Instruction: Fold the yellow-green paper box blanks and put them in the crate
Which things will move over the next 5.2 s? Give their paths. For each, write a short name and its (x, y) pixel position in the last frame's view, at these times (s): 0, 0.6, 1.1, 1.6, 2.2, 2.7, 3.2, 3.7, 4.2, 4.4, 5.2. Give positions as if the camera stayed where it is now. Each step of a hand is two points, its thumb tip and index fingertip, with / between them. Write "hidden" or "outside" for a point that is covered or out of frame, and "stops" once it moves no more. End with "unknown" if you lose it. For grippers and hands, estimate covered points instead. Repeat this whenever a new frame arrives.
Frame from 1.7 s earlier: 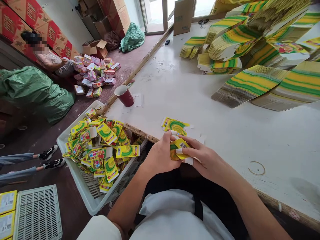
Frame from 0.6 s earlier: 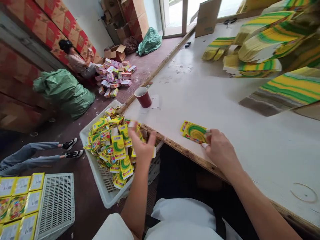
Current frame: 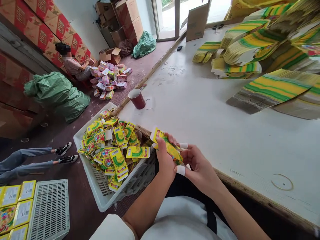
yellow-green paper box: (167, 147) (188, 147) (204, 165) (194, 155) (193, 153) (189, 149) (184, 144) (129, 143) (116, 152) stops
left hand: (157, 137)/(168, 137) (180, 151)/(175, 124) (204, 171)/(201, 145) (197, 164)/(190, 141) (188, 164)/(192, 139) (190, 159)/(176, 133) (180, 144)/(175, 138) (118, 130)/(109, 123) (112, 137)/(110, 132) (112, 138)/(112, 133) (96, 175)/(93, 178)
right hand: (174, 165)/(178, 150) (211, 148)/(201, 152) (204, 149)/(192, 137) (199, 157)/(185, 150) (196, 163)/(185, 158) (195, 156)/(193, 152) (191, 151)/(194, 142) (141, 150)/(139, 137) (137, 149)/(132, 140) (138, 146)/(132, 138) (151, 154)/(144, 143)

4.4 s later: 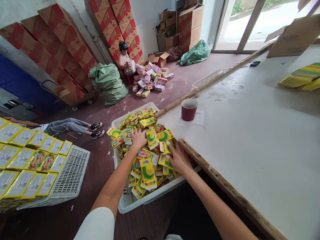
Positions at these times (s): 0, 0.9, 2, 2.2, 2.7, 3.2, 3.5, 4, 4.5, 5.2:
white plastic crate of folded boxes: (146, 156) (147, 153) (139, 158) (139, 158) (138, 159) (140, 158) (140, 157) (140, 157) (140, 157) (139, 154)
left hand: (147, 137)/(147, 131) (121, 165)/(117, 166) unknown
right hand: (172, 158)/(168, 146) (187, 175)/(183, 159) (170, 181)/(166, 166) (169, 180)/(166, 168) (168, 183)/(166, 168) (170, 184)/(168, 172) (165, 164)/(169, 149) (168, 165)/(162, 154) (166, 165)/(162, 156) (180, 165)/(177, 150)

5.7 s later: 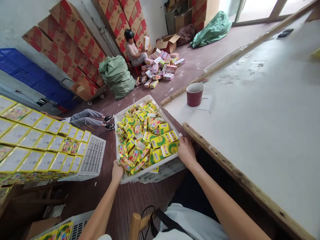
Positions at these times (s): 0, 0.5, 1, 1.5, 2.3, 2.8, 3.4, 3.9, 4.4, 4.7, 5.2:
left hand: (124, 165)/(122, 164) (123, 164)/(121, 164) (123, 162)/(121, 162) (149, 162)/(151, 153) (150, 162)/(154, 155) (148, 162)/(153, 156) (143, 167)/(154, 158) (122, 160)/(117, 155) (118, 165)/(119, 164) (118, 166)/(119, 165) unknown

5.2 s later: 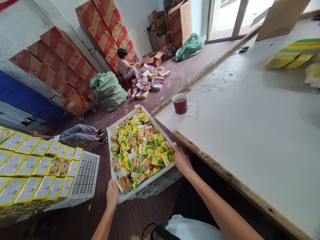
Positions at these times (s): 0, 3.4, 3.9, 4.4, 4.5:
white plastic crate of folded boxes: (140, 151) (103, 217) (118, 179) (139, 151) (140, 150)
right hand: (179, 155)/(173, 145) (142, 195)/(143, 190) (158, 162)/(156, 160) (172, 147)/(170, 145) (172, 147)/(169, 144)

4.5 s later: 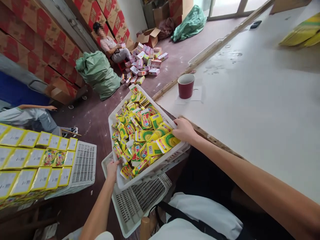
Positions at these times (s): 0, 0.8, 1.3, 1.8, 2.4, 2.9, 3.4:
white plastic crate of folded boxes: (143, 137) (143, 144) (128, 170) (138, 160) (149, 137) (151, 149) (142, 157)
left hand: (117, 155)/(116, 156) (116, 163)/(116, 164) (98, 199)/(98, 200) (108, 191)/(109, 190) (126, 162)/(126, 162) (133, 179)/(133, 180) (128, 183)/(127, 184)
right hand: (176, 132)/(173, 130) (179, 139)/(175, 135) (162, 162)/(157, 157) (171, 148)/(167, 148) (177, 127)/(175, 128) (171, 133)/(171, 133) (169, 148)/(167, 146)

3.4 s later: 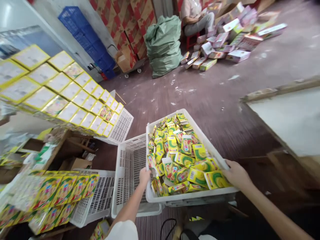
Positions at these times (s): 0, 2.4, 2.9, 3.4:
white plastic crate of folded boxes: (181, 157) (192, 151) stops
empty white plastic crate: (135, 175) (134, 168) (114, 156) (115, 133)
left hand: (153, 168)/(151, 168) (149, 193)/(147, 193) (96, 121)/(97, 128) (114, 61)/(111, 74)

